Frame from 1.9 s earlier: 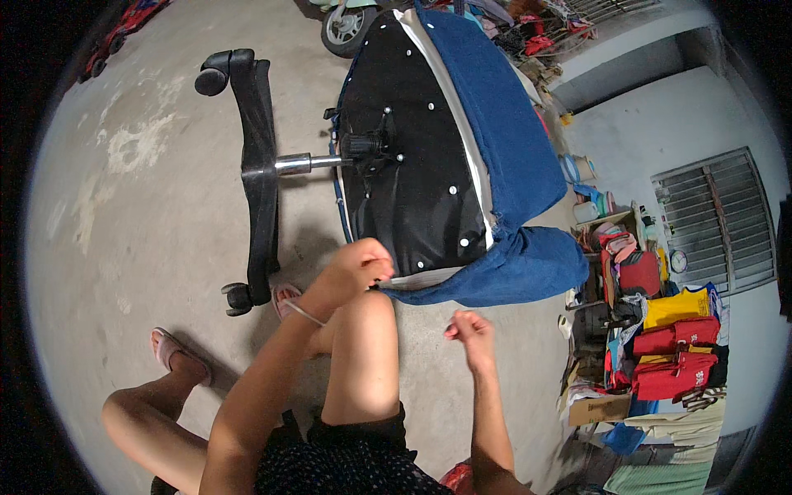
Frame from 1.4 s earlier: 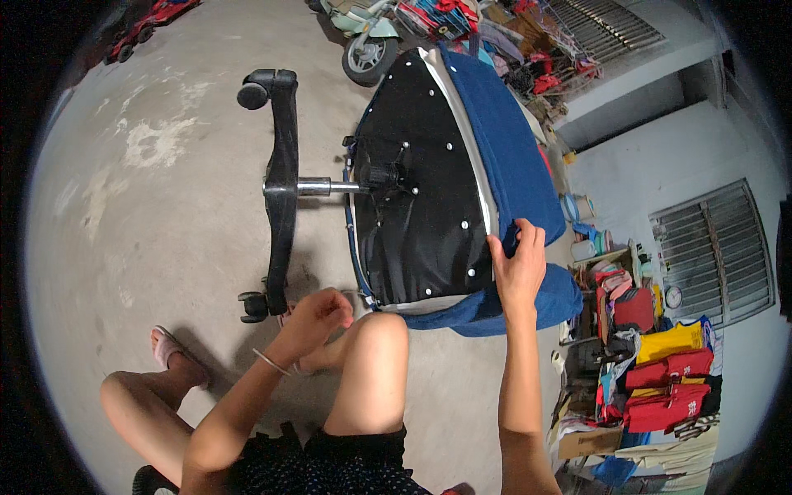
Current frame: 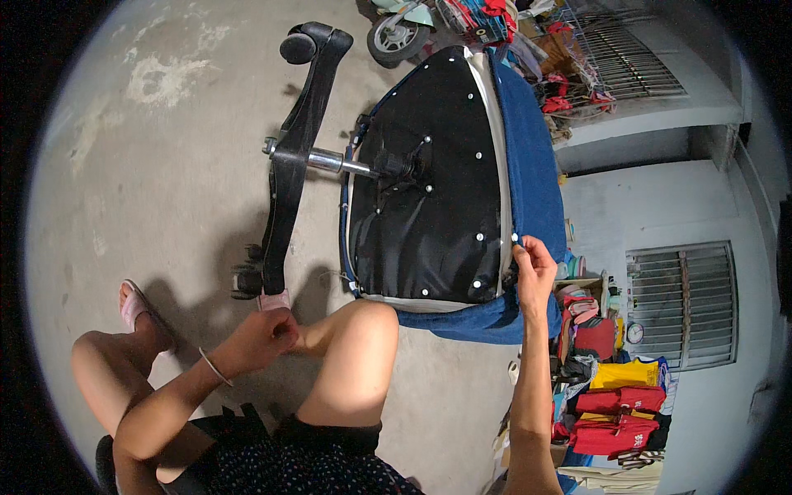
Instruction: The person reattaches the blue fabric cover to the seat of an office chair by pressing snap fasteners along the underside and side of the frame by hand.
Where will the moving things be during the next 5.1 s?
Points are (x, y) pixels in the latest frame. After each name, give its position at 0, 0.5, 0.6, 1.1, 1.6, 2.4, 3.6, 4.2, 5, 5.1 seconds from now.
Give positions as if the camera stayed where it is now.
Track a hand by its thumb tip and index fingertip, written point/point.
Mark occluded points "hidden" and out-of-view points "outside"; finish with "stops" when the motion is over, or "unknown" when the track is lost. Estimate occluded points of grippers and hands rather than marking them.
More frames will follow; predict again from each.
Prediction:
blue fabric seat cover: (535, 192) (531, 189) (532, 190) (531, 187) (528, 187) (505, 184) (508, 171) (511, 158) stops
black wheeled office chair: (418, 179) (417, 178) (417, 178) (417, 178) (421, 176) (413, 164) (415, 158) (414, 135) stops
left hand: (293, 339)/(291, 335) (311, 343)/(307, 342) (315, 340)/(310, 338) (505, 231)/(498, 232) (497, 235)/(489, 244) (495, 243)/(480, 249) (465, 110)/(457, 120) (489, 117)/(472, 123) (483, 99)/(467, 104) (480, 100)/(469, 106)
right hand: (518, 247)/(517, 244) (506, 247)/(511, 242) (505, 248)/(509, 244) (504, 247)/(505, 243) (507, 249)/(506, 249) (485, 101)/(512, 99) (488, 98)/(490, 96) (487, 97)/(483, 90) stops

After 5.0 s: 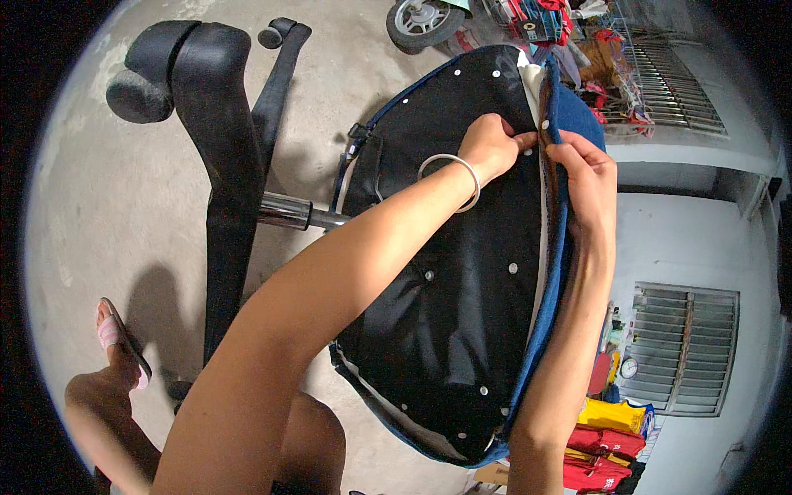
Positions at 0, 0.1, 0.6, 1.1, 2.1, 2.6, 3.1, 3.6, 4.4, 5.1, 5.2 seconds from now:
blue fabric seat cover: (562, 260) (563, 258) (563, 268) (579, 251) (559, 261) (558, 259) (561, 256) (564, 258) (590, 236) (558, 268) (561, 266)
black wheeled office chair: (421, 254) (421, 254) (421, 254) (421, 254) (421, 254) (421, 254) (421, 254) (421, 254) (422, 234) (420, 235) (416, 238)
left hand: (533, 139)/(507, 140) (529, 140)/(509, 144) (528, 260)/(528, 258) (577, 304)/(561, 292) (535, 131)/(512, 147) (528, 116)/(516, 131) (523, 163)/(519, 158) (530, 158)/(528, 162) (530, 105)/(527, 117) (536, 121)/(515, 134) (541, 127)/(525, 136)
right hand: (553, 149)/(543, 136) (553, 145)/(542, 130) (559, 150)/(550, 138) (576, 153)/(567, 141) (552, 159)/(550, 137) (547, 166)/(544, 139) (550, 163)/(540, 139) (551, 163)/(545, 141) (527, 162)/(527, 139) (551, 173)/(543, 152) (551, 170)/(542, 151)

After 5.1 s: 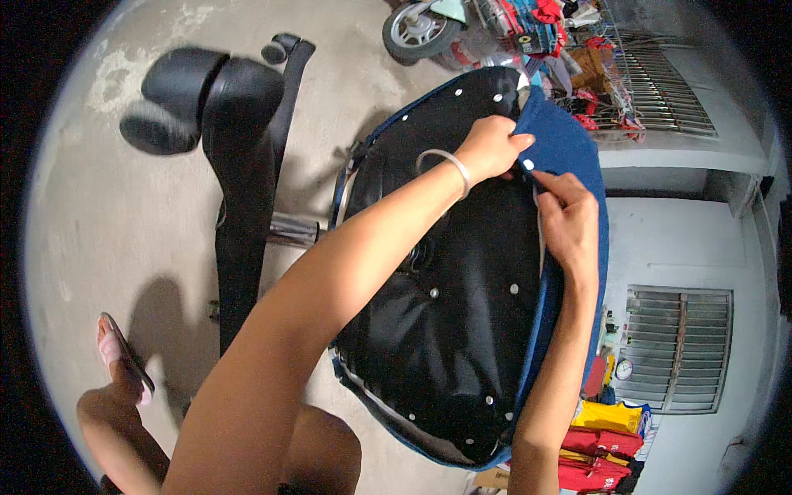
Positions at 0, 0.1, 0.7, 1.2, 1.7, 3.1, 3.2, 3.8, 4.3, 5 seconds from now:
blue fabric seat cover: (552, 282) (555, 280) (554, 275) (549, 275) (556, 267) (558, 270) (557, 273) (544, 272) (552, 268) (552, 269)
left hand: (533, 143)/(512, 154) (537, 148)/(522, 157) (519, 149)/(520, 163) (515, 206)/(486, 204) (507, 189)/(488, 192) (524, 145)/(512, 156) (520, 135)/(509, 145) (528, 137)/(518, 149) (525, 187)/(493, 167) (521, 195)/(516, 196)
right hand: (547, 194)/(539, 174) (547, 192)/(538, 173) (540, 172)/(538, 157) (533, 168)/(535, 154) (538, 169)/(538, 153) (554, 166)/(551, 150) (547, 170)/(545, 154) (533, 172)/(533, 168) (542, 171)/(537, 160) (544, 164)/(540, 150)

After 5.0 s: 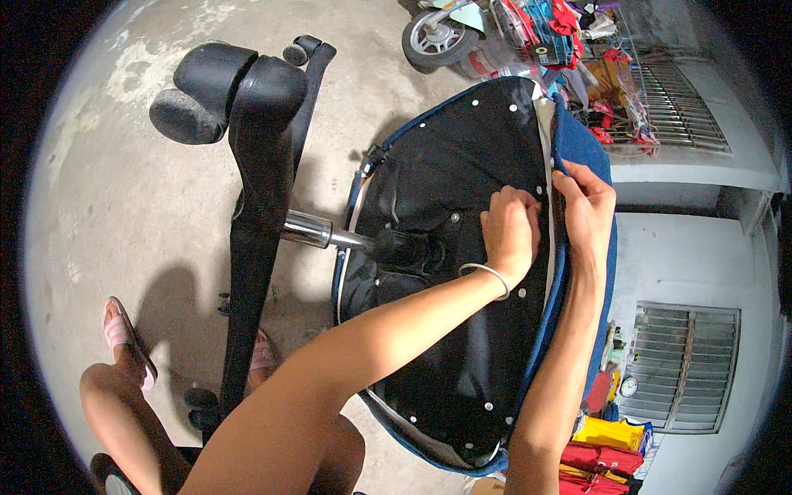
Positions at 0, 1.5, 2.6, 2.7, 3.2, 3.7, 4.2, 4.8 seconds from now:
blue fabric seat cover: (562, 278) (565, 280) (566, 279) (567, 280) (566, 264) (585, 262) (575, 268) (570, 306)
left hand: (535, 204)/(530, 206) (537, 155)/(530, 148) (536, 176)/(537, 188) (536, 178)/(535, 190) (542, 183)/(522, 202) (530, 172)/(532, 181) (520, 171)/(530, 143) (472, 395)/(467, 389)
right hand: (558, 174)/(555, 161) (548, 192)/(547, 191) (562, 188)/(556, 189) (571, 187)/(563, 187) (596, 251)/(602, 246) (606, 257)/(606, 253) (595, 255)/(597, 248) (601, 336)/(603, 329)

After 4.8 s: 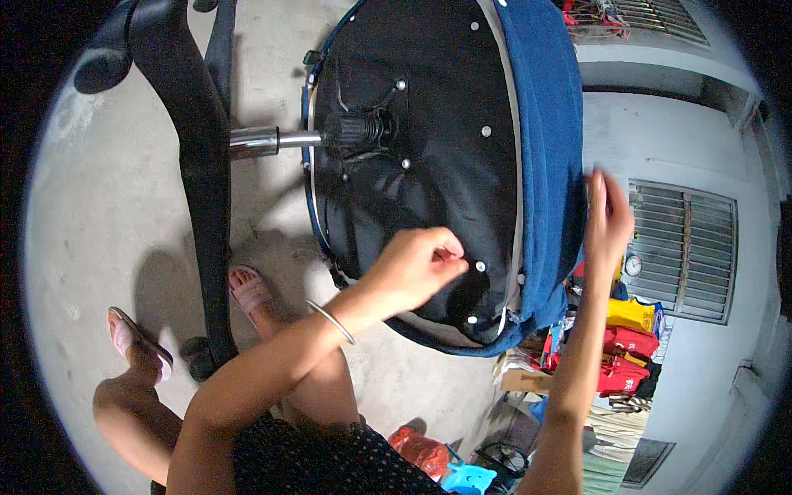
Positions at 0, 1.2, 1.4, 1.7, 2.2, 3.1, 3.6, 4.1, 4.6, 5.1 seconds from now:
blue fabric seat cover: (551, 155) (542, 154) (548, 156) (544, 155) (551, 172) (556, 174) (558, 173) (555, 197) (555, 203) (555, 191)
left hand: (465, 265)/(458, 259) (484, 267)/(471, 254) (490, 255)/(488, 258) (502, 255)/(492, 260) (498, 279)/(489, 290) (435, 317)/(442, 316) (394, 324)/(411, 315) (416, 360)/(418, 352) (416, 381)/(414, 367) (420, 357)/(423, 339)
right hand: (592, 183)/(593, 178) (496, 287)/(504, 277) (495, 289)/(498, 276) (515, 340)/(520, 336) (509, 350)/(502, 340) (504, 347)/(502, 327) (503, 359)/(505, 335) (489, 365)/(493, 342) (484, 369)/(482, 351) (488, 362)/(488, 343)

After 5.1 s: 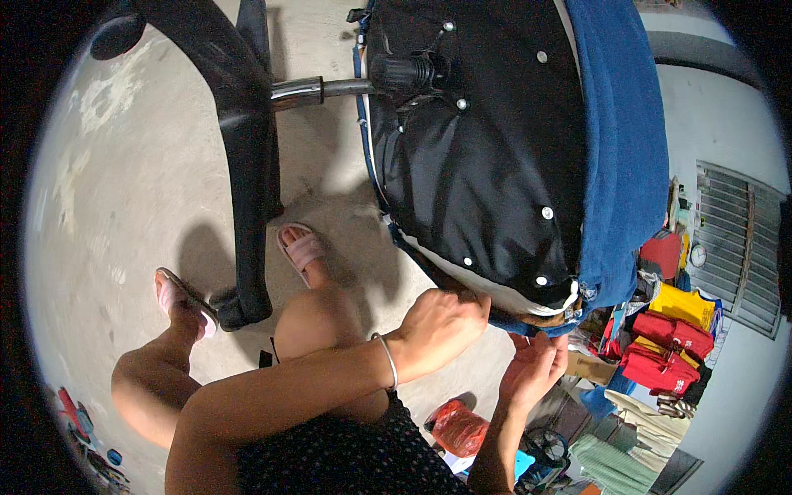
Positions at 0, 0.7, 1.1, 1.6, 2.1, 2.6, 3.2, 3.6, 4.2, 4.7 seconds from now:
blue fabric seat cover: (625, 136) (624, 127) (623, 93) (618, 90) (619, 91) (616, 89) (624, 93) (623, 84) (611, 84) (610, 83)
left hand: (471, 322)/(477, 302) (506, 263)/(509, 253) (553, 227)/(529, 205) (566, 235)/(548, 214) (575, 218)/(580, 227) (589, 232)/(583, 235) (597, 239)/(589, 240) (568, 258)/(562, 222) (554, 235)/(554, 220) (573, 238)/(577, 234)
right hand: (546, 335)/(548, 313) (541, 315)/(532, 320) (582, 250)/(611, 227) (584, 255)/(589, 242) (586, 254)/(591, 245) (585, 255)/(591, 241) (584, 260)/(610, 243) (598, 262)/(608, 258) (560, 241)/(564, 234) (563, 260)/(568, 238)

